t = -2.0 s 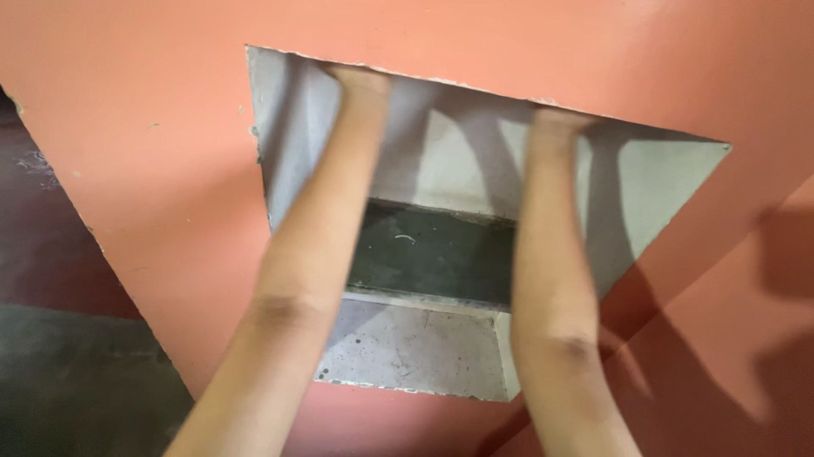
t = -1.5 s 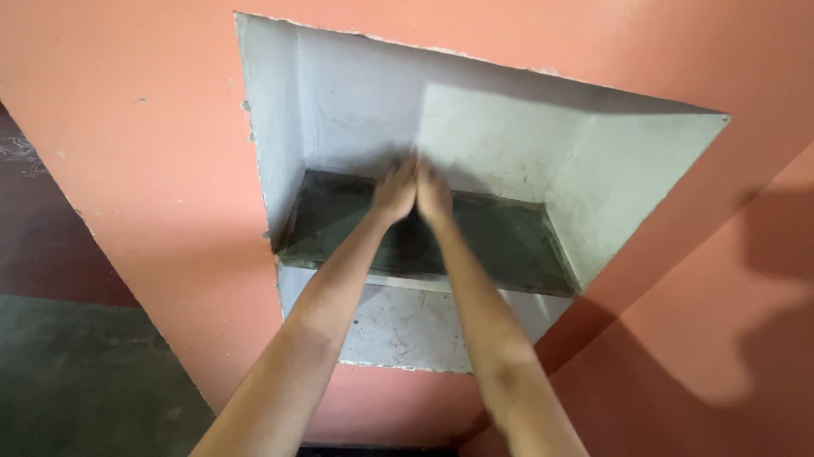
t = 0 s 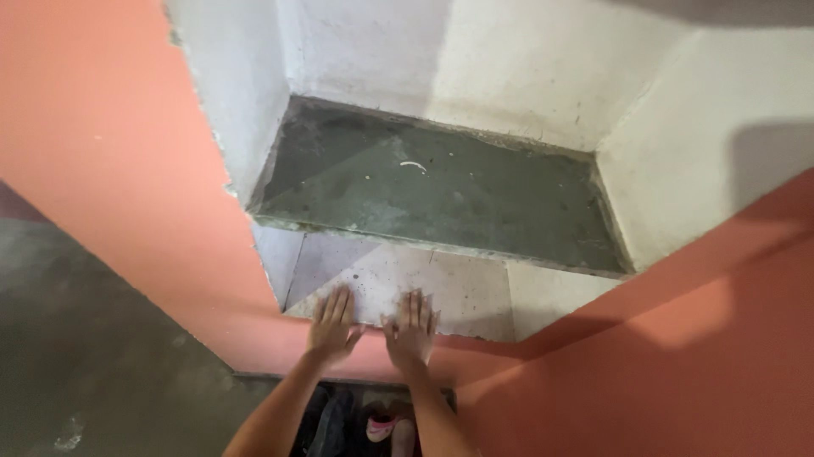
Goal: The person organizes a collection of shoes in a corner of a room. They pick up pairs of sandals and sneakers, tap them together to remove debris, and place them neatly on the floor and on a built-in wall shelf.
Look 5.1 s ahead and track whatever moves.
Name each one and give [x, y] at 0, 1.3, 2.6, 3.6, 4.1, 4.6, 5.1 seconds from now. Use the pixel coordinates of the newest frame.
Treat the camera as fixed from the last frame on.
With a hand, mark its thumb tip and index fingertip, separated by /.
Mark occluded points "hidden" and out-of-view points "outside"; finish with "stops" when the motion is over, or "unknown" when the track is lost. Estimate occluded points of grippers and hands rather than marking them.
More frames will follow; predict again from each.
left hand: [364, 326]/[350, 288] [345, 283]/[323, 249] [376, 256]/[372, 238] [365, 245]/[364, 217] [321, 276]/[290, 251] [331, 325]/[318, 327] [393, 289]/[409, 286]
right hand: [388, 316]/[413, 290] [466, 294]/[485, 271] [380, 254]/[390, 239] [431, 257]/[438, 235] [452, 299]/[488, 291] [393, 313]/[408, 298] [455, 375]/[472, 311]

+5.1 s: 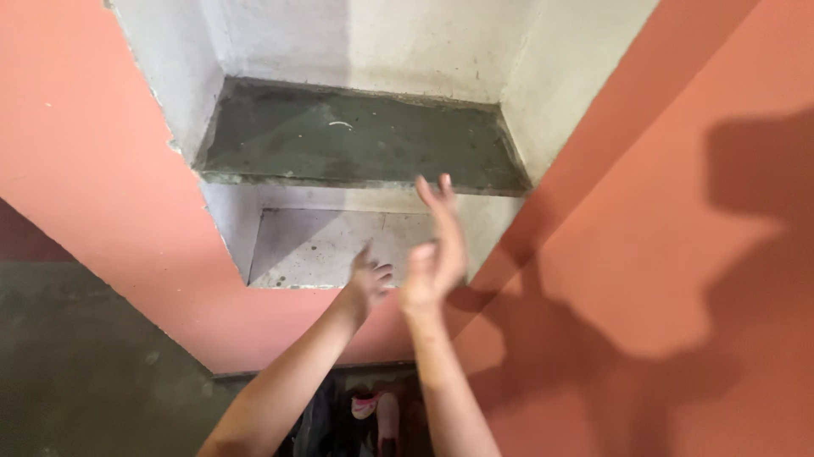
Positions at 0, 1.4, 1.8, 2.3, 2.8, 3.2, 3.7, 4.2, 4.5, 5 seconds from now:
left hand: [368, 248]/[382, 246] [439, 265]/[436, 226] [471, 340]/[488, 310] outside outside outside outside outside outside outside
right hand: [422, 241]/[429, 197] [448, 271]/[485, 243] [499, 364]/[546, 348] outside outside outside outside outside outside outside

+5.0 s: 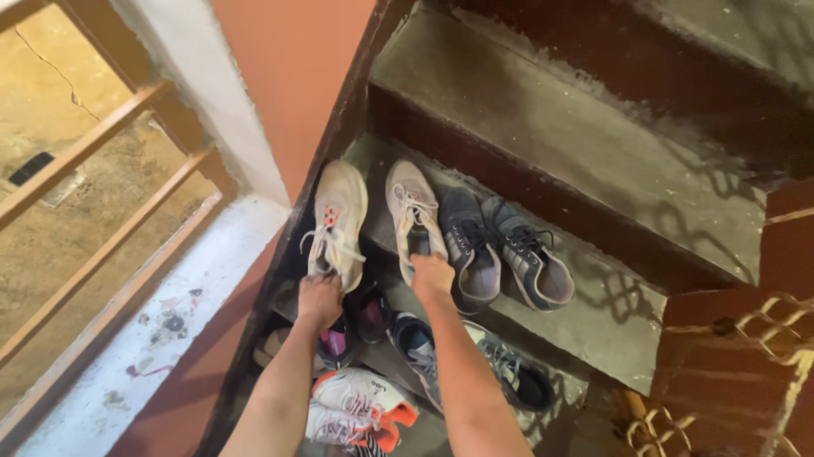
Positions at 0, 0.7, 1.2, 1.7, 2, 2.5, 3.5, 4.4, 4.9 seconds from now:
beige sneaker with red accent: [337, 223] [317, 292] [283, 335] [99, 410] outside outside outside hidden outside
beige sneaker with white laces: [415, 220] [382, 224] [376, 270] [218, 353] outside outside outside outside outside
left hand: [341, 293]/[338, 281] [335, 303]/[329, 256] [305, 339]/[309, 265] [141, 339]/[126, 334] outside outside outside outside outside
right hand: [417, 271]/[412, 260] [393, 282]/[385, 261] [380, 322]/[376, 276] [224, 391]/[227, 331] outside/[111, 423] outside outside outside/[140, 423] outside

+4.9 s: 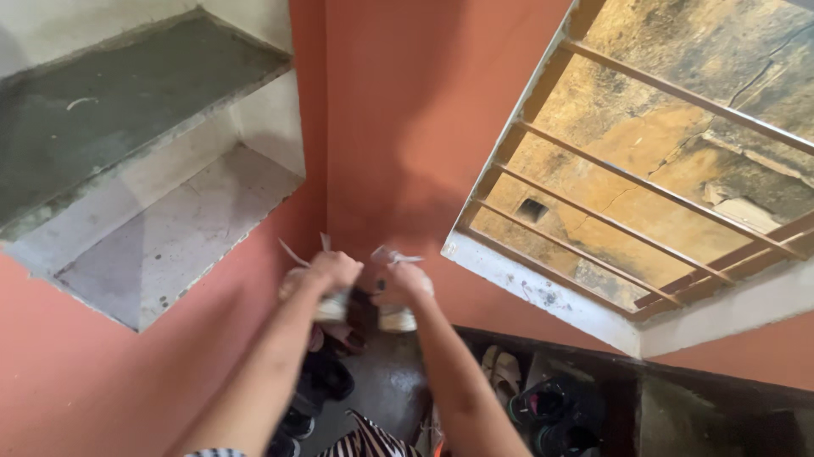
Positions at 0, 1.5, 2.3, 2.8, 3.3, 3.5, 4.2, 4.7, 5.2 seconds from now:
beige sneaker with red accent: [323, 296] [339, 292] [308, 289] [289, 302] [353, 309] [350, 299] [374, 289] [262, 297] [339, 294]
beige sneaker with white laces: [392, 296] [387, 302] [448, 329] [466, 361] [425, 319] [422, 306] [425, 294] [548, 370] [452, 359]
left hand: [354, 271]/[349, 273] [295, 260]/[302, 278] [301, 266]/[309, 270] [289, 275]/[293, 280] [347, 274]/[350, 285] [352, 272]/[355, 287] [375, 260]/[380, 266] [264, 314]/[265, 293] [338, 311]/[337, 288]
right hand: [383, 307]/[386, 292] [416, 281]/[413, 290] [460, 304]/[449, 309] [479, 333]/[476, 342] [451, 305]/[440, 303] [442, 297]/[428, 301] [436, 289]/[433, 280] [513, 332]/[516, 326] [463, 354]/[469, 341]

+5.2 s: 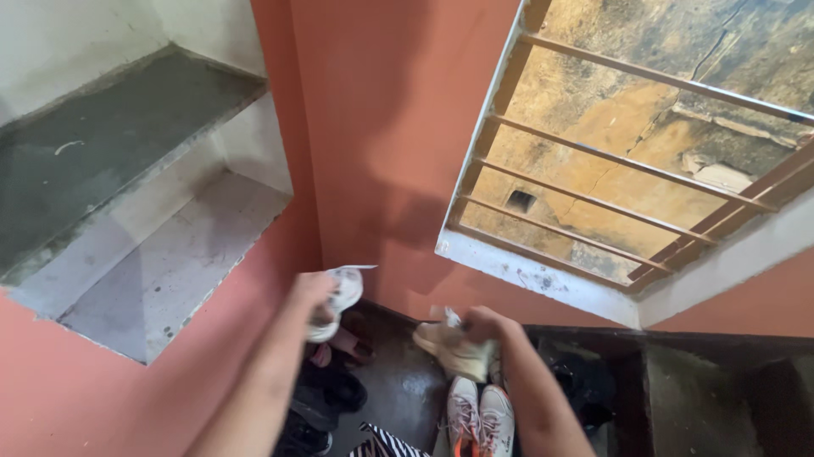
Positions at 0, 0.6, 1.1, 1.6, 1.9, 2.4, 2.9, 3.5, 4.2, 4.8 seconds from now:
beige sneaker with red accent: [334, 300] [360, 322] [246, 362] [349, 300] [321, 271] [360, 247] [360, 232] [333, 224] [295, 303] [329, 342]
beige sneaker with white laces: [455, 347] [434, 328] [546, 377] [421, 286] [496, 291] [427, 256] [429, 258] [453, 248] [511, 324] [413, 315]
left hand: [335, 317]/[331, 294] [364, 330]/[360, 308] [260, 357]/[248, 333] [358, 313]/[361, 288] [318, 260]/[314, 266] [350, 231]/[351, 232] [345, 220]/[350, 216] [306, 218]/[315, 217] [310, 302]/[301, 280] [332, 337]/[333, 309]
right hand: [465, 340]/[469, 327] [426, 334]/[432, 316] [530, 358]/[538, 343] [389, 320]/[401, 309] [518, 265]/[519, 267] [455, 231]/[452, 230] [458, 243]/[451, 236] [506, 237]/[494, 232] [491, 301]/[501, 292] [422, 314]/[427, 294]

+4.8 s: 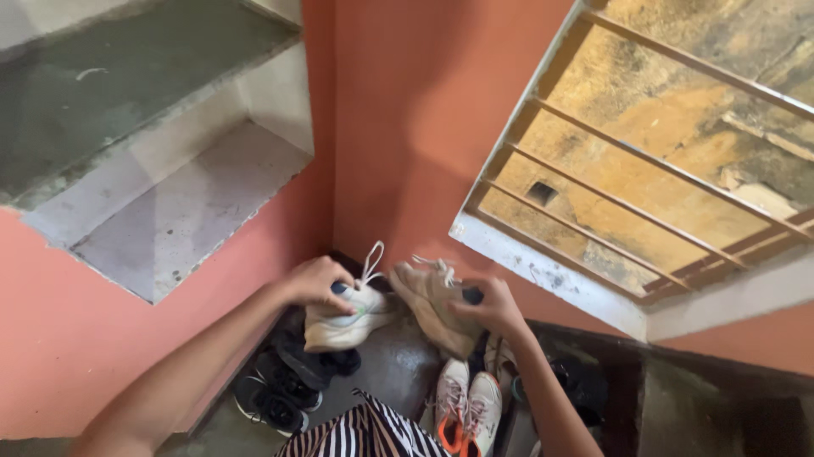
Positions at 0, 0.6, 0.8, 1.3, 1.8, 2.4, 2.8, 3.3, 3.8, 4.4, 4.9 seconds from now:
beige sneaker with red accent: [347, 317] [273, 258] [219, 220] [140, 226] [135, 231] [131, 228] [135, 231] [118, 219] [126, 224] [119, 204] [119, 204]
beige sneaker with white laces: [436, 306] [323, 257] [259, 202] [178, 186] [164, 183] [150, 172] [165, 180] [144, 164] [151, 169] [193, 180] [193, 180]
left hand: [352, 313]/[355, 286] [293, 299]/[279, 255] [264, 270]/[241, 231] [213, 258]/[194, 237] [199, 247]/[183, 231] [209, 257]/[155, 207] [209, 261]/[157, 211] [205, 249]/[165, 202] [213, 255]/[176, 220] [218, 239]/[184, 193] [334, 226]/[351, 185]
right hand: [446, 306]/[453, 288] [345, 279]/[344, 241] [299, 252]/[290, 212] [234, 241]/[210, 225] [219, 238]/[201, 229] [204, 239]/[161, 187] [212, 239]/[171, 189] [198, 235]/[170, 175] [211, 247]/[174, 193] [236, 240]/[211, 182] [351, 239]/[362, 182]

